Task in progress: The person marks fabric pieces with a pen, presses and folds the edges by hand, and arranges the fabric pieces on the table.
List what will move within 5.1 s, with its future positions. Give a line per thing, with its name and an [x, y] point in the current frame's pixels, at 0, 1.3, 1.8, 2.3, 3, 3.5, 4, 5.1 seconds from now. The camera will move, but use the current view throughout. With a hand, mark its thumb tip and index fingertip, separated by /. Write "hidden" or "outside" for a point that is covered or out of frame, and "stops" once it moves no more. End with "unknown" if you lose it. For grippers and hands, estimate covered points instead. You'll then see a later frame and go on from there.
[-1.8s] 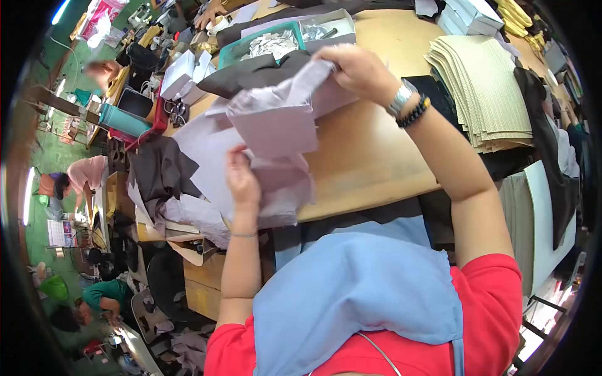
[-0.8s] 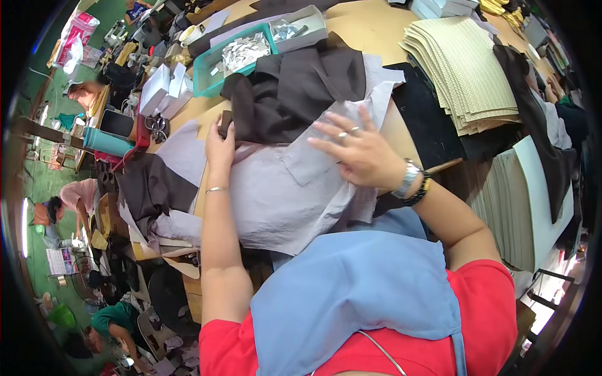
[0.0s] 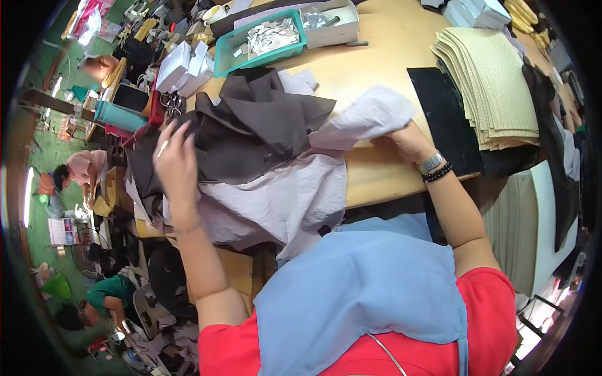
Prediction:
gray-green pen-like tool: [357, 43] [357, 43] [357, 43] [357, 43] [357, 43] [357, 43] [359, 45] [385, 94]
left hand: [190, 137]/[186, 122] [343, 128]/[340, 130] [314, 124]/[316, 127] [371, 159]/[367, 144] [335, 115]/[339, 100] [354, 131]/[343, 109] [355, 143]/[345, 115] [371, 134]/[361, 102]
right hand: [373, 129]/[368, 112] [354, 119]/[360, 113] [362, 123]/[362, 120] [386, 117]/[382, 107] [386, 120]/[385, 106] [394, 91]/[401, 62] [365, 50]/[369, 45] [375, 107]/[376, 103]

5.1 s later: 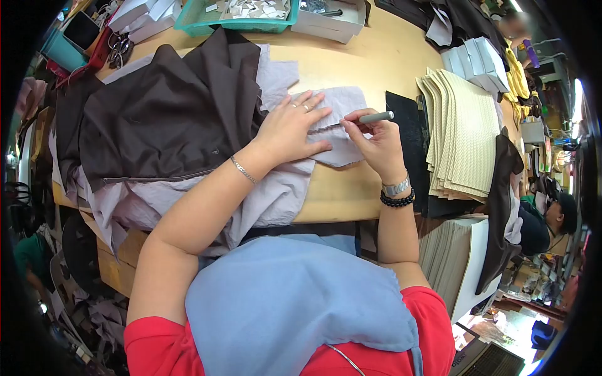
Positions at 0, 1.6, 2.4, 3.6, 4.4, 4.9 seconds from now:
gray-green pen-like tool: [367, 118] [365, 130] [354, 125] [365, 137] [349, 134] [367, 137]
left hand: [327, 148]/[328, 109] [299, 156]/[297, 119] unknown
right hand: [345, 124]/[347, 119] [346, 129]/[348, 126] [334, 128]/[340, 124] [342, 136]/[343, 135] [329, 132]/[329, 132] [351, 134]/[350, 133]

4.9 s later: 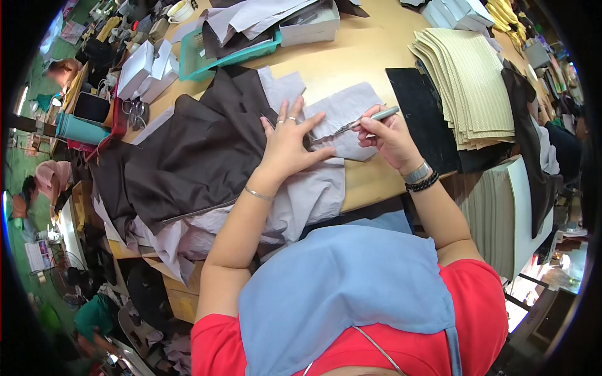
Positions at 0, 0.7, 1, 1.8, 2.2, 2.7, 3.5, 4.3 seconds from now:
gray-green pen-like tool: [373, 117] [362, 124] [362, 122] [354, 117] [347, 124] [344, 126] [343, 129] [353, 127]
right hand: [364, 119]/[363, 118] [348, 129]/[349, 127] [347, 126]/[350, 125] [341, 122]/[344, 122] [333, 128]/[335, 127] [329, 133]/[331, 132] [332, 134]/[332, 133] [341, 129]/[343, 130]

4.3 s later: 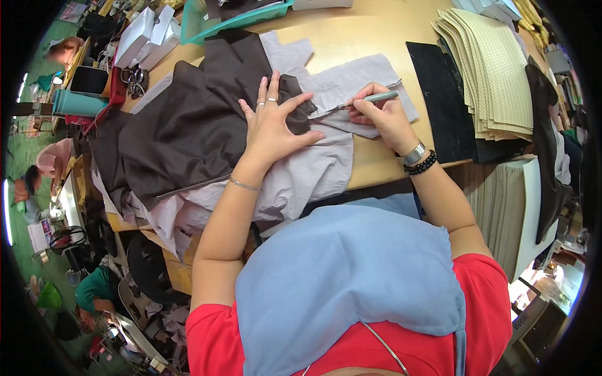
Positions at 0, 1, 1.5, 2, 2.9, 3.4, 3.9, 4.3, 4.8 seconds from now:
gray-green pen-like tool: [368, 99] [371, 98] [371, 98] [371, 98] [365, 99] [354, 103] stops
right hand: [354, 100]/[356, 101] [357, 99]/[358, 101] [358, 98]/[359, 100] [358, 99]/[359, 99] [353, 101]/[354, 101] [340, 108]/[340, 106] stops

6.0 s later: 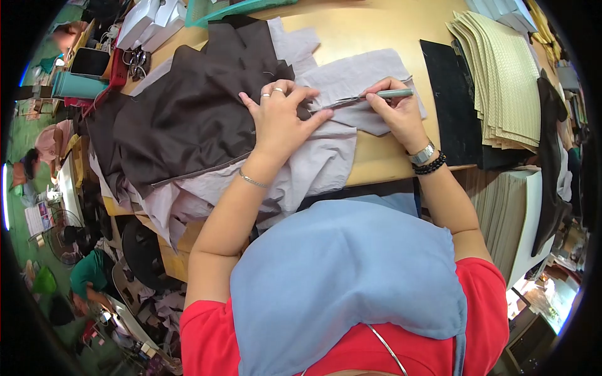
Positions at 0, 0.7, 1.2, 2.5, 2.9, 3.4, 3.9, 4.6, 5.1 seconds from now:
gray-green pen-like tool: [380, 95] [369, 102] [364, 103] [368, 99] [362, 102] [361, 105] [362, 102] [380, 94] [369, 104]
right hand: [366, 97]/[367, 94] [355, 105]/[355, 103] [349, 107]/[349, 104] [353, 103]/[354, 102] [349, 107]/[349, 104] [347, 109]/[348, 107] [347, 108]/[347, 105] [368, 97]/[367, 97] [353, 107]/[354, 106]

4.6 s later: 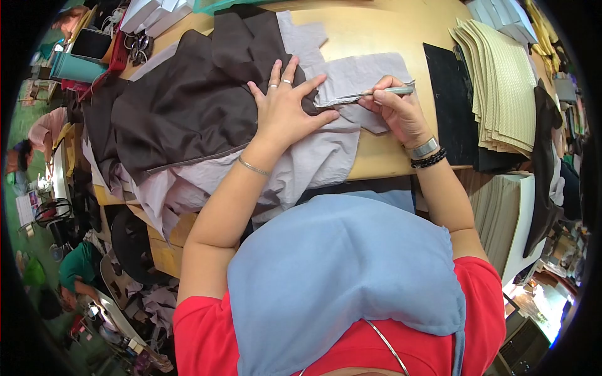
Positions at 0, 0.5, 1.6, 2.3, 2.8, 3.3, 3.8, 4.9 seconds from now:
gray-green pen-like tool: [385, 91] [373, 100] [367, 99] [455, 80] [445, 79] stops
left hand: [334, 119]/[323, 80] [333, 118]/[322, 79] [322, 105]/[315, 95] [313, 115]/[311, 105] [357, 87]/[361, 73] [368, 100]/[369, 68] [353, 119]/[368, 77] [365, 122]/[367, 78]
right hand: [374, 93]/[373, 93] [358, 102]/[358, 101] [353, 101]/[354, 98] [444, 74]/[443, 66] [413, 87]/[414, 77] [379, 92]/[387, 89] [379, 93]/[377, 77] [380, 90]/[383, 76]

